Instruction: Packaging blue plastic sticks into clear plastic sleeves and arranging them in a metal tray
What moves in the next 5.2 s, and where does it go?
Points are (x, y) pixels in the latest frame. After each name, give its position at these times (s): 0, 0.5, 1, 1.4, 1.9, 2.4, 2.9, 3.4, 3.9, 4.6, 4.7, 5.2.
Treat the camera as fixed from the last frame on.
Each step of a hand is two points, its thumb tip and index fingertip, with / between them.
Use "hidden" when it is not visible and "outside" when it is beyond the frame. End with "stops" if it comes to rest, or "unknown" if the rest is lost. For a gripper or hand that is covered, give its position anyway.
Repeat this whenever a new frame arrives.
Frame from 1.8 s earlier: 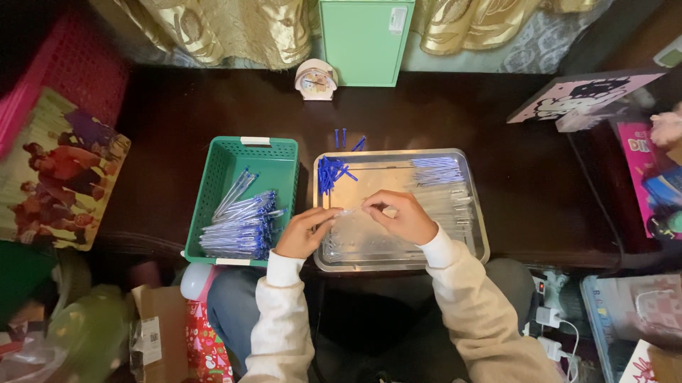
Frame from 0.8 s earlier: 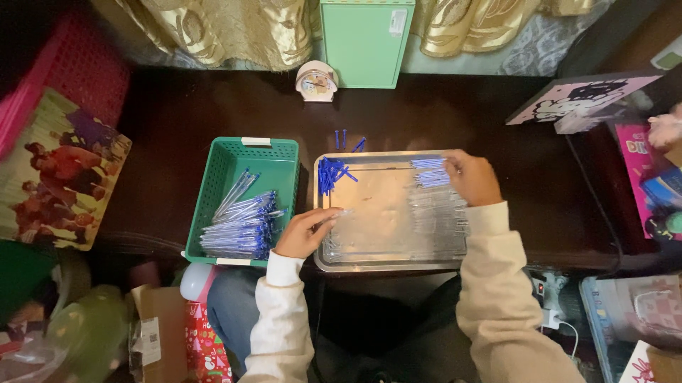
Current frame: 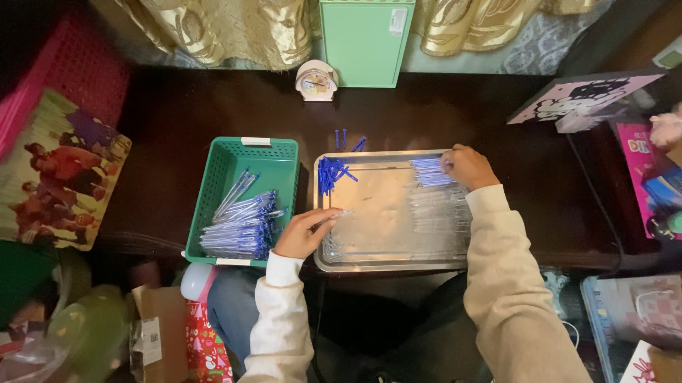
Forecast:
thin blue ink refill: hidden (437, 165) (429, 174) (388, 196) (369, 206) (357, 210) (341, 212) stops
blue pen cap: hidden hidden hidden hidden hidden hidden hidden hidden (349, 169) (362, 173) (367, 185) (371, 202)
right hand: (448, 168)/(445, 168) (446, 171)/(446, 171) (425, 179)/(420, 171) (403, 200)/(400, 196) (396, 203)/(390, 199) (377, 210)/(369, 188) (376, 190)/(368, 180) (357, 171)/(350, 165) (353, 169)/(350, 169) (372, 177)/(367, 169) (380, 187)/(374, 181) (385, 204)/(379, 198)

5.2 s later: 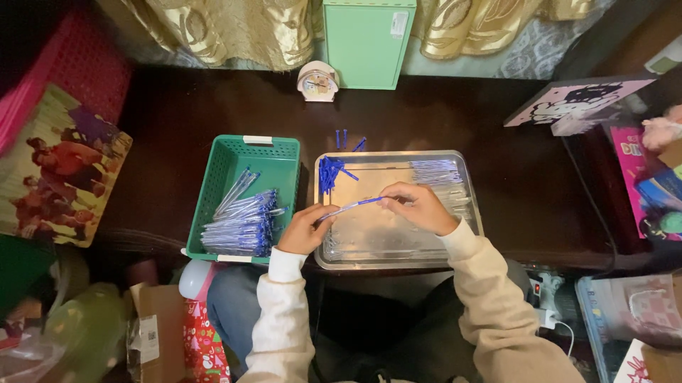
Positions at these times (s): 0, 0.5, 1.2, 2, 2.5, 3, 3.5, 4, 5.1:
clear plastic pen barrel: (338, 212) (338, 212) (341, 214) (340, 214) (245, 212) (244, 214) (245, 214) hidden hidden
blue pen cap: (370, 200) (368, 202) (359, 209) (355, 211) (264, 206) (262, 209) hidden hidden hidden
left hand: (334, 219)/(341, 211) (334, 219)/(341, 211) (336, 220)/(344, 211) (339, 219)/(347, 210) (230, 228)/(239, 220) (234, 225)/(241, 217) (235, 231)/(241, 217) (372, 226)/(381, 214) (445, 270)/(439, 263)
right hand: (384, 202)/(379, 197) (382, 203)/(378, 197) (370, 208)/(365, 202) (366, 215)/(362, 204) (452, 187)/(449, 172) (440, 178)/(435, 175) (438, 182)/(434, 178) (447, 192)/(443, 190) (429, 203)/(435, 197)

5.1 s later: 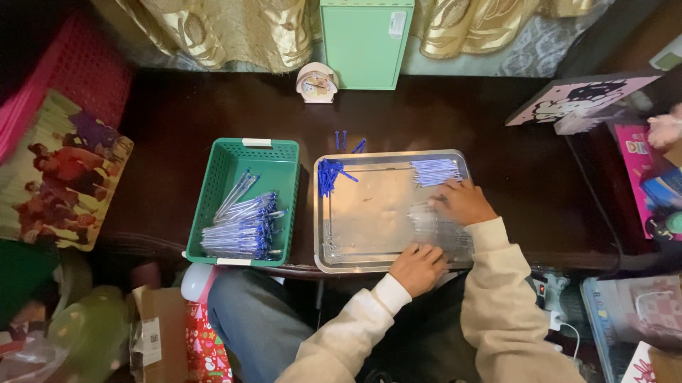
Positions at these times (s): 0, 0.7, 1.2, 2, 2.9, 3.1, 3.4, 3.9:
bunch of clear pen barrels: (438, 223) (438, 237) (438, 243) (432, 247) stops
small bunch of blue pen caps: (346, 141) (346, 141) (346, 141) hidden (345, 138) (341, 130) (332, 160) (342, 176)
left hand: (447, 272)/(440, 266) (441, 270)/(441, 267) (444, 266)/(433, 269) (360, 140)/(340, 125) (351, 139)/(351, 136) (346, 129)/(347, 126) (333, 156)/(335, 157) (335, 167)/(332, 165)
right hand: (430, 204)/(436, 198) (433, 234)/(437, 218) (439, 236)/(443, 231) stops

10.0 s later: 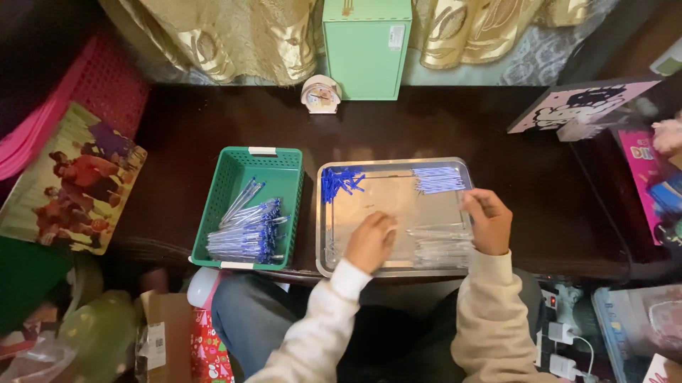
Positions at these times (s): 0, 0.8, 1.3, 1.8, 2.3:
clear plastic pen barrel: hidden (436, 226) (399, 210) (317, 193) (309, 197)
left hand: (394, 233)/(397, 226) (436, 224)/(433, 221) (406, 213)/(404, 212) (315, 203)/(318, 194) (307, 208)/(309, 200)
right hand: (464, 196)/(464, 192) (462, 199)/(463, 194) (440, 206)/(439, 202) (358, 255)/(357, 247) (343, 246)/(341, 240)

